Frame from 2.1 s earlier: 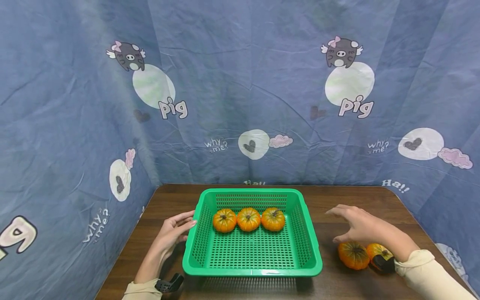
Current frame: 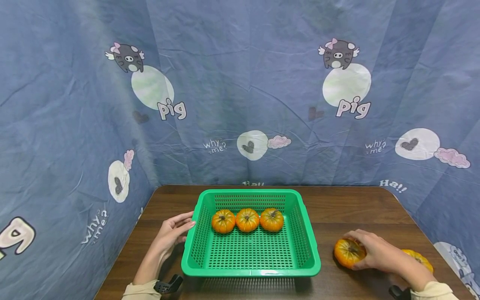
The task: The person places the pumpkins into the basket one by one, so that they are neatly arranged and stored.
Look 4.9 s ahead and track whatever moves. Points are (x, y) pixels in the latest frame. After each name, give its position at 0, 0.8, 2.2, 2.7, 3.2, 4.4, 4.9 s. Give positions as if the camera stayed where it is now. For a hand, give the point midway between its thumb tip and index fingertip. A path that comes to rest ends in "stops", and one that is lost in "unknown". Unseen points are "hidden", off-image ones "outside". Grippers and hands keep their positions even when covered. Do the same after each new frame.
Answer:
small orange pumpkin: (349, 253) (347, 241) (330, 222) (317, 219) (304, 219) (270, 229) (256, 236)
right hand: (337, 253) (335, 241) (320, 223) (306, 220) (292, 221) (260, 230) (247, 236)

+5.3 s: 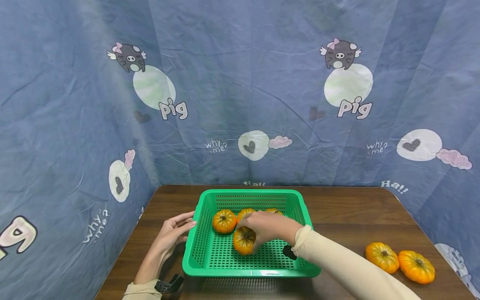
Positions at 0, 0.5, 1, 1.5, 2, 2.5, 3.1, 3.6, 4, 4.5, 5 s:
small orange pumpkin: (245, 240) (234, 245) (226, 247) (221, 247) stops
right hand: (237, 241) (227, 246) (220, 247) (217, 246) (216, 244) (222, 238) (247, 223) (271, 220) (299, 211) (330, 216) (353, 237)

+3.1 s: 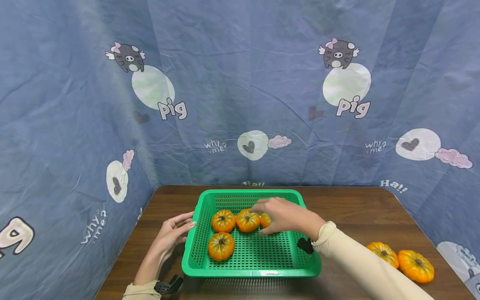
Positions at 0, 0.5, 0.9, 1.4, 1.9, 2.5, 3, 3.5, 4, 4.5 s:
small orange pumpkin: (383, 256) (383, 256) (383, 256) (383, 256) (383, 256) (383, 256) (382, 255) (376, 250) (363, 242) (350, 233)
right hand: (247, 223) (271, 220) (299, 210) (330, 215) (353, 236) (367, 249) (369, 253) (364, 248) (351, 239) (340, 231)

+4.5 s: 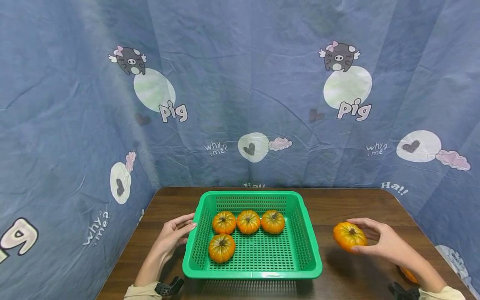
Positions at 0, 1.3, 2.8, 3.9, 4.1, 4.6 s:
small orange pumpkin: (349, 237) (303, 227) (263, 231) (250, 245) stops
right hand: (340, 233) (294, 223) (253, 231) (241, 245) stops

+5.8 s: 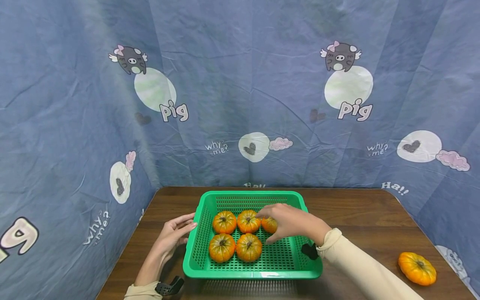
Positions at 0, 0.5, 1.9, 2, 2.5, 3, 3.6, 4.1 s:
right hand: (253, 229) (269, 224) (342, 227) (348, 229) (378, 239) (398, 247) (402, 255) (401, 258)

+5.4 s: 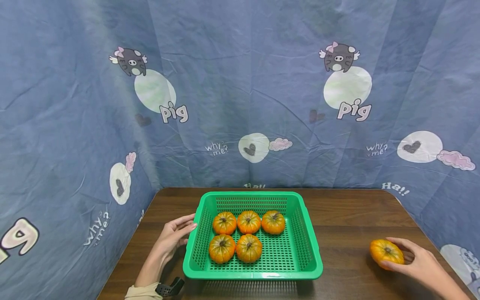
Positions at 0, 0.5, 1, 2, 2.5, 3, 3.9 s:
small orange pumpkin: (387, 254) (367, 245) (348, 238) (319, 231) (305, 230) (292, 230) hidden
right hand: (375, 247) (355, 241) (336, 235) (307, 228) (293, 227) (281, 228) unknown

